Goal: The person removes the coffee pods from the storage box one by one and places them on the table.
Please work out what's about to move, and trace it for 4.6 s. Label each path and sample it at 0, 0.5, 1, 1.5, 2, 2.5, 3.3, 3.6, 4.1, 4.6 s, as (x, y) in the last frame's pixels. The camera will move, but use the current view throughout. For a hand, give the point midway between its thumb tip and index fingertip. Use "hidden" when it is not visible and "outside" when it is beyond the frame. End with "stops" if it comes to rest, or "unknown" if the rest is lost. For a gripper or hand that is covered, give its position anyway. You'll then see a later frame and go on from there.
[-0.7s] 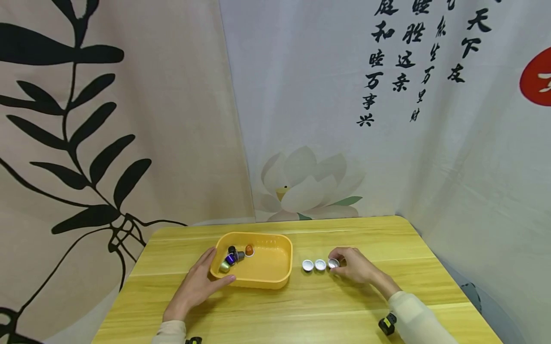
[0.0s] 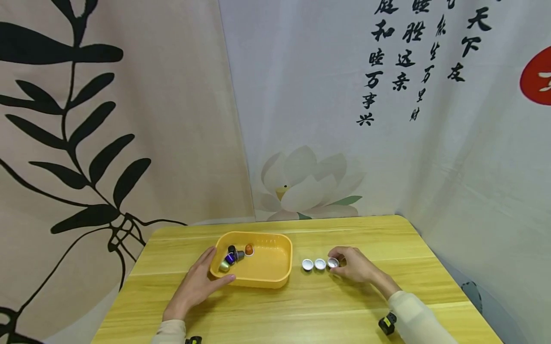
right hand: (324, 265) (323, 262) (323, 253) (309, 245) (285, 242) (266, 244) (251, 245) (246, 247) (242, 249) (242, 250)

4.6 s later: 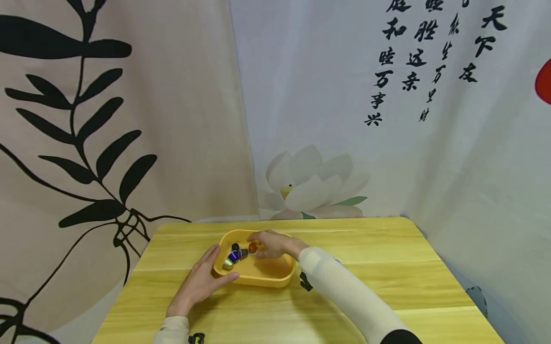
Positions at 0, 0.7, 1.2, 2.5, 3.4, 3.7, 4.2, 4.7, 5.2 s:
orange coffee pod with silver top: (252, 247) (254, 254) (255, 258) (271, 248) (290, 242) (296, 241) (306, 241) (314, 241) (321, 242)
right hand: (246, 248) (248, 258) (251, 259) (266, 248) (284, 240) (287, 240) (296, 241) (302, 243) (313, 242)

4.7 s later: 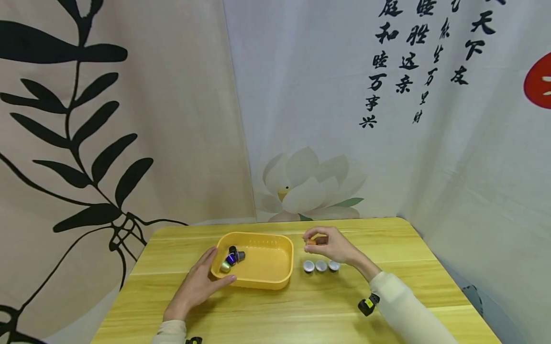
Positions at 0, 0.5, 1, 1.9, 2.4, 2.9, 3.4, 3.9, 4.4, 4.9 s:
orange coffee pod with silver top: (311, 243) (318, 243) (328, 245) (347, 253) (350, 260) (350, 263) (348, 265) stops
right hand: (299, 244) (310, 243) (319, 246) (338, 253) (341, 261) (340, 264) (338, 265) (338, 266) (337, 266) (337, 261)

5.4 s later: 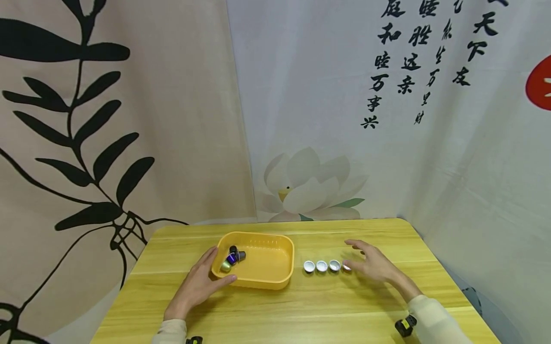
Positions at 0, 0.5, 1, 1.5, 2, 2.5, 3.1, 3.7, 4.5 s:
right hand: (339, 250) (325, 243) (299, 240) (280, 241) (264, 243) (247, 249) (236, 252) (232, 257) (235, 260)

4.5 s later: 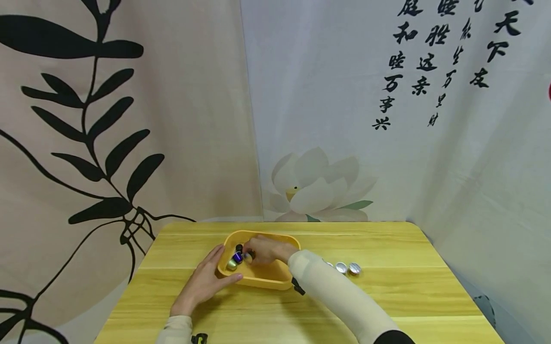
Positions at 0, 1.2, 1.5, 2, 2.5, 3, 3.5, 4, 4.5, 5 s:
dark gray coffee pod with silver top: (250, 255) (257, 250) (261, 249) (268, 248) (281, 248) (299, 252) (314, 260) (321, 272) (321, 279) (320, 283)
right hand: (241, 259) (249, 252) (253, 252) (260, 252) (272, 250) (290, 255) (306, 262) (312, 273) (313, 281) (312, 285)

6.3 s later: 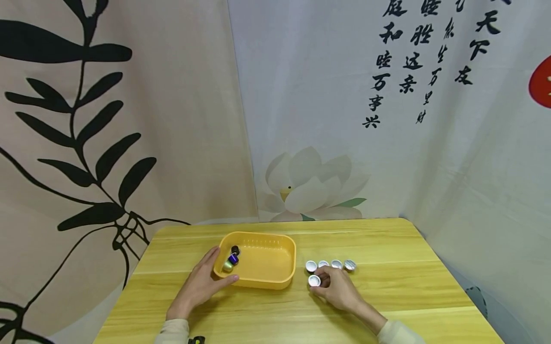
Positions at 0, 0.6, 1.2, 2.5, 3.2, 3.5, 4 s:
right hand: (306, 283) (310, 285) (318, 269) (277, 245) (251, 243) (245, 244) (238, 247)

